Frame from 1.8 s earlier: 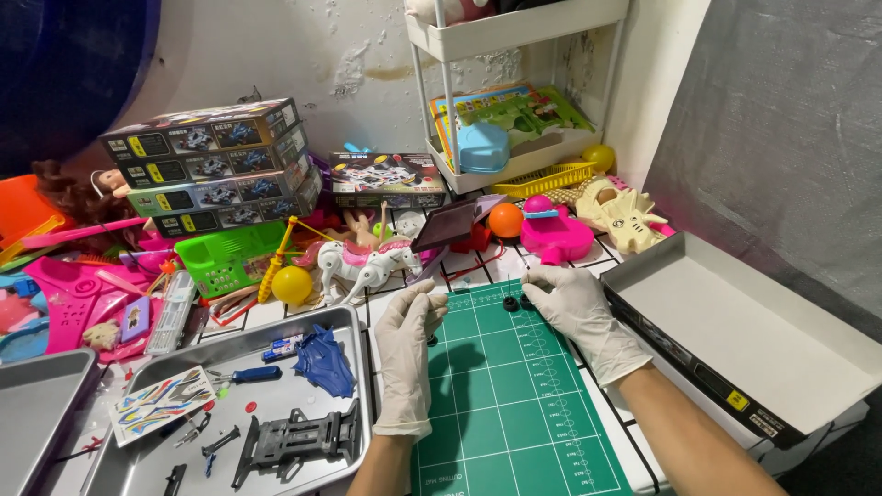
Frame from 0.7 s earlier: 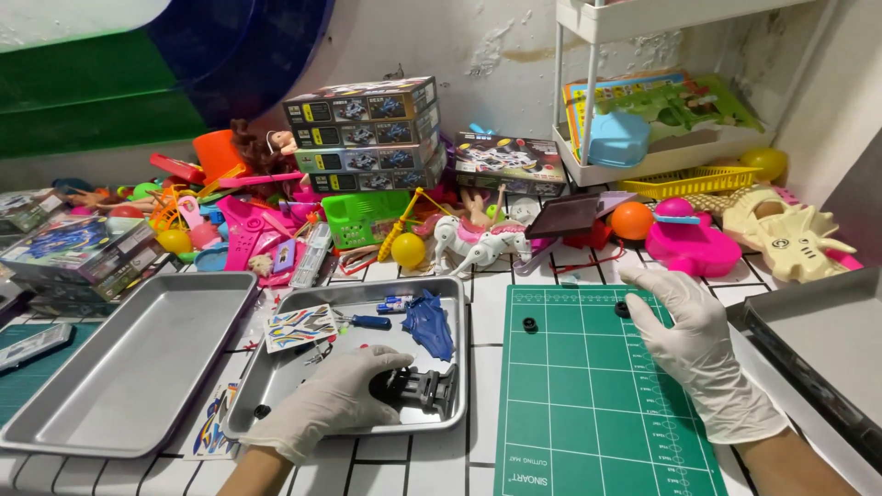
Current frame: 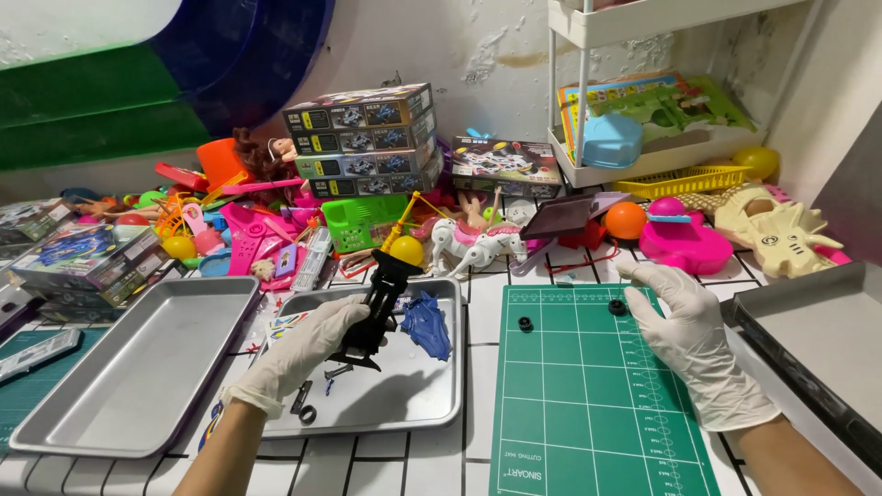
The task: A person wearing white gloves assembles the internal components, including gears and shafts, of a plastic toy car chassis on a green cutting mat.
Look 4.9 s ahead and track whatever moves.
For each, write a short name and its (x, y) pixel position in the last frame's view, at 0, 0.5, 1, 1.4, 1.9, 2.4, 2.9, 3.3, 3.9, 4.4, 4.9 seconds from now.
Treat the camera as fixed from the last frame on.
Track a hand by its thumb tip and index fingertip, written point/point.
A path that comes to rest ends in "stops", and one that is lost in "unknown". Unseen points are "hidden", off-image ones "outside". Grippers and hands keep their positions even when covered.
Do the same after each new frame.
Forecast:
black toy car chassis: (376, 309) (541, 322) (596, 338) (588, 348) (590, 376) (590, 377) (586, 369) stops
colorful sticker sheet: (283, 329) (283, 329) (283, 329) (283, 329) (283, 329) (283, 329) (283, 329) (283, 329) (300, 326) (313, 324) (279, 334)
left hand: (359, 310)/(362, 297) (537, 325)/(551, 308) (579, 344)/(569, 316) (542, 374)/(552, 353) (569, 431)/(563, 407) (581, 429)/(575, 419) (574, 415)/(566, 403) (543, 411)/(548, 402) (341, 326)/(349, 295) (291, 348)/(306, 299) (247, 341)/(277, 309)
right hand: (627, 292)/(623, 260) (626, 283)/(609, 262) (618, 301)/(608, 276) (613, 304)/(601, 281) (591, 335)/(575, 312) (585, 334)/(567, 317) (601, 307)/(591, 292) (606, 306)/(600, 287) (603, 314)/(593, 301) stops

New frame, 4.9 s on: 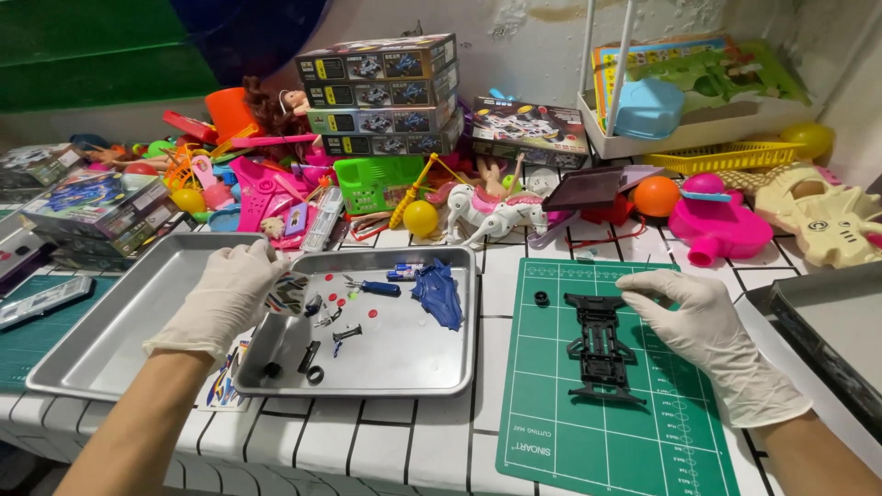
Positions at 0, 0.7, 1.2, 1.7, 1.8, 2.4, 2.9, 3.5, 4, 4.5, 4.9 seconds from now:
small silver motor: (313, 304) (313, 304) (313, 304) hidden hidden hidden (606, 311) (616, 301) (623, 291) (615, 294) (616, 295)
left hand: (254, 297)/(285, 268) (263, 310)/(299, 281) (313, 298)/(316, 278) (318, 302)/(323, 290) (309, 299)/(323, 284) (439, 301)/(440, 276) (610, 316)/(597, 247) (568, 307)/(557, 267) (358, 293)/(354, 282) (354, 286)/(353, 282) (396, 256)/(388, 243)
right hand: (625, 298)/(620, 282) (627, 297)/(622, 284) (634, 293)/(628, 278) (633, 292)/(628, 277) (633, 293)/(628, 277) (629, 289)/(624, 276) (623, 334)/(607, 283) (614, 323)/(606, 283) (624, 307)/(612, 273) (615, 313)/(608, 279) (613, 314)/(608, 278)

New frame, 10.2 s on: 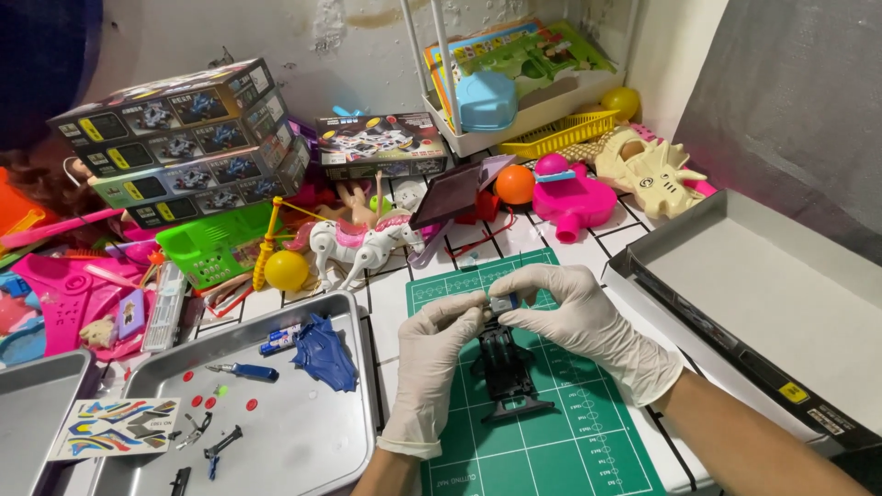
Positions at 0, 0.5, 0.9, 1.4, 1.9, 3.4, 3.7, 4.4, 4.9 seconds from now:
small silver motor: (503, 303) (504, 305) (503, 311) (503, 314) (503, 313) (497, 321) (496, 321) (498, 330) (501, 326)
left hand: (482, 314)/(480, 295) (481, 312)/(483, 301) (484, 317)/(483, 310) (482, 316)/(482, 309) (478, 321)/(481, 311) (486, 323)/(479, 324) stops
right hand: (500, 316)/(493, 291) (500, 319)/(493, 293) (501, 320)/(492, 297) (498, 328)/(486, 300) (500, 328)/(491, 301) (490, 328)/(483, 311) (489, 334)/(481, 312) (489, 333)/(479, 320) (493, 329)/(480, 322)

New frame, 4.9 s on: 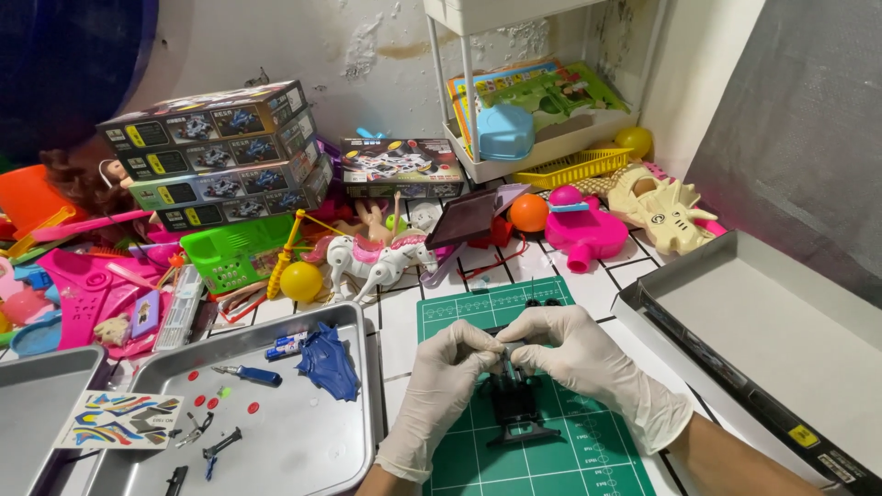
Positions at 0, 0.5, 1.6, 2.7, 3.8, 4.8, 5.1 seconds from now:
small silver motor: (513, 351) (515, 328) (519, 336) (517, 337) (517, 346) (507, 356) (506, 355)
left hand: (497, 351)/(495, 352) (492, 337)/(493, 332) (495, 346)/(494, 332) (486, 341)/(491, 330) (500, 353)/(493, 349) stops
right hand: (505, 354)/(492, 345) (516, 337)/(506, 314) (515, 351)/(509, 322) (513, 352)/(510, 324) (507, 357)/(503, 335) (499, 357)/(492, 343) (497, 357)/(492, 344)

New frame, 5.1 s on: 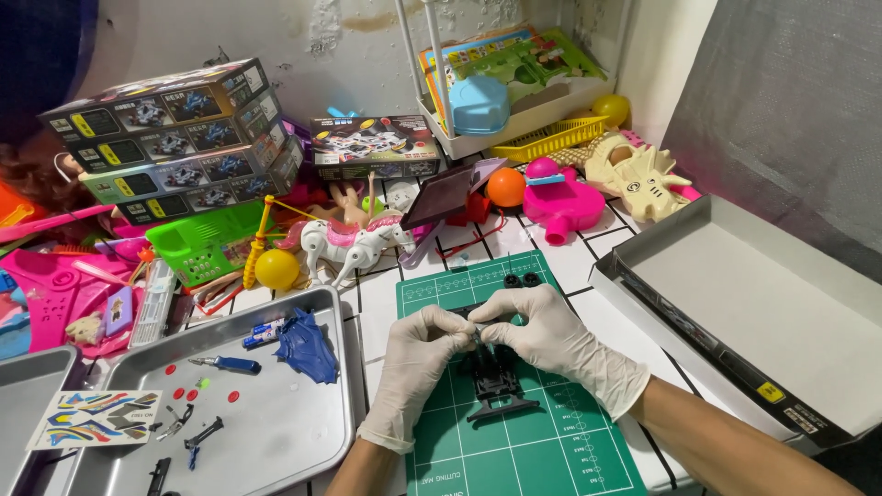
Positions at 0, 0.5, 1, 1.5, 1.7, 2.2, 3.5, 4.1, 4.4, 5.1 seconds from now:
small silver motor: (482, 331) (478, 323) (483, 318) (476, 335) (477, 334) (477, 334) (492, 313) (480, 327) (478, 333) (478, 337)
left hand: (473, 334)/(468, 331) (466, 326)/(463, 321) (466, 324)/(467, 316) (465, 336)/(466, 336) (468, 336)/(466, 335) (473, 332)/(465, 338) (465, 314)/(471, 311) (463, 322)/(468, 327) (465, 334)/(462, 335) (472, 345)/(461, 343)
right hand: (473, 333)/(468, 320) (472, 329)/(464, 313) (481, 327)/(467, 303) (485, 324)/(461, 317) (485, 323)/(461, 316) (479, 331)/(459, 320) (489, 324)/(474, 302) (489, 317)/(468, 301) (488, 326)/(463, 317) (478, 336)/(464, 325)

